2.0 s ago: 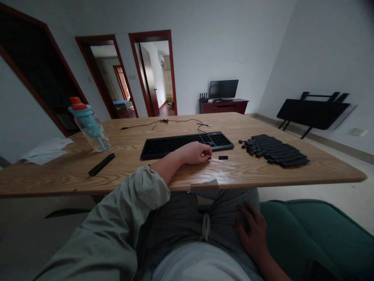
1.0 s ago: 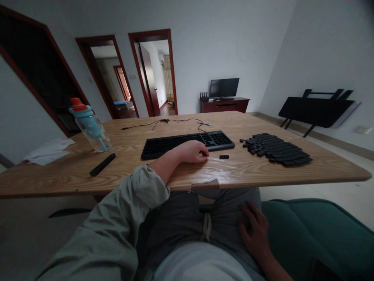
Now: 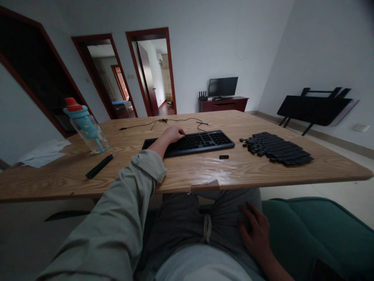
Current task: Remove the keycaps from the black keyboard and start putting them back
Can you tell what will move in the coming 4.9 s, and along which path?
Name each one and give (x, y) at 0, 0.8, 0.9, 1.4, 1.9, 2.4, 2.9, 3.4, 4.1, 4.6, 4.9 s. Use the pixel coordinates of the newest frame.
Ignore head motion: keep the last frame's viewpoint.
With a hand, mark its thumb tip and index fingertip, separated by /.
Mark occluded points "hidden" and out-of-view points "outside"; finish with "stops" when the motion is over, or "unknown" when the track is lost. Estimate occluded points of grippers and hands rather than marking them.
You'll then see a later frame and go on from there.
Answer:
left hand: (183, 136)/(185, 136) (182, 136)/(184, 136) (183, 136)/(184, 136) (183, 136)/(184, 136) (180, 141)/(185, 140) (177, 137)/(182, 135) (182, 139)/(184, 138) (222, 160)/(222, 157) (220, 159)/(218, 159) (219, 156)/(218, 158) (217, 156)/(219, 157)

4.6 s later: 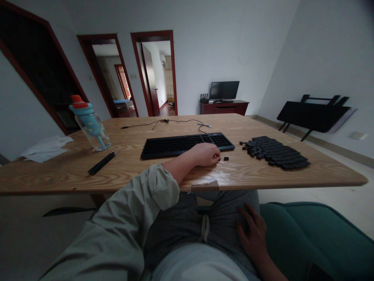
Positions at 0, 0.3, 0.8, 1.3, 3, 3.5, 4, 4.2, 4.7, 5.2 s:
small black keycap: (219, 158) (217, 156) (206, 140) (186, 136) hidden hidden hidden hidden hidden hidden
small black keycap: (226, 158) (226, 158) (226, 158) (226, 158) (226, 158) (227, 157) (223, 152) (205, 137) (193, 133) (190, 135)
left hand: (219, 158)/(218, 159) (217, 158)/(219, 159) (206, 144)/(208, 144) (187, 137)/(188, 137) (191, 139)/(193, 141) (231, 160)/(231, 161) (223, 155)/(226, 155) (208, 140)/(207, 139) (195, 136)/(196, 135) (191, 136)/(193, 136)

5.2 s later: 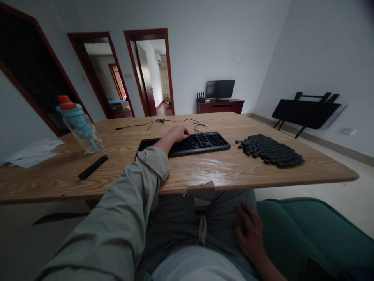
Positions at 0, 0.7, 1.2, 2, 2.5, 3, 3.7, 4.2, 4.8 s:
left hand: (187, 136)/(189, 136) (186, 136)/(188, 135) (187, 137)/(189, 137) (186, 137)/(188, 137) (186, 138)/(189, 136) (186, 137)/(188, 137) (186, 137)/(188, 137) (185, 141)/(187, 141) (172, 142)/(171, 140)
right hand: (237, 220)/(236, 210) (237, 220)/(236, 210) (236, 221)/(236, 210) (237, 221)/(236, 210) (236, 222)/(236, 211) (237, 221)/(236, 210) (237, 221)/(236, 210) (236, 221)/(236, 210) (220, 217)/(218, 207)

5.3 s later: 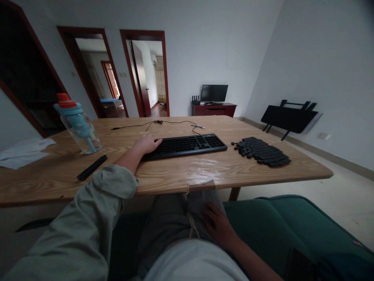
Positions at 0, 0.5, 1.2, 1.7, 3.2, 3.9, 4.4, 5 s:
small black keycap: hidden hidden (236, 145) (233, 138) (203, 141) stops
left hand: (163, 139)/(160, 140) (166, 145)/(159, 138) (156, 134)/(156, 135) stops
right hand: (208, 223)/(202, 212) (218, 221)/(209, 215) (232, 142)/(243, 143) (231, 138)/(234, 138) (202, 144)/(199, 142) stops

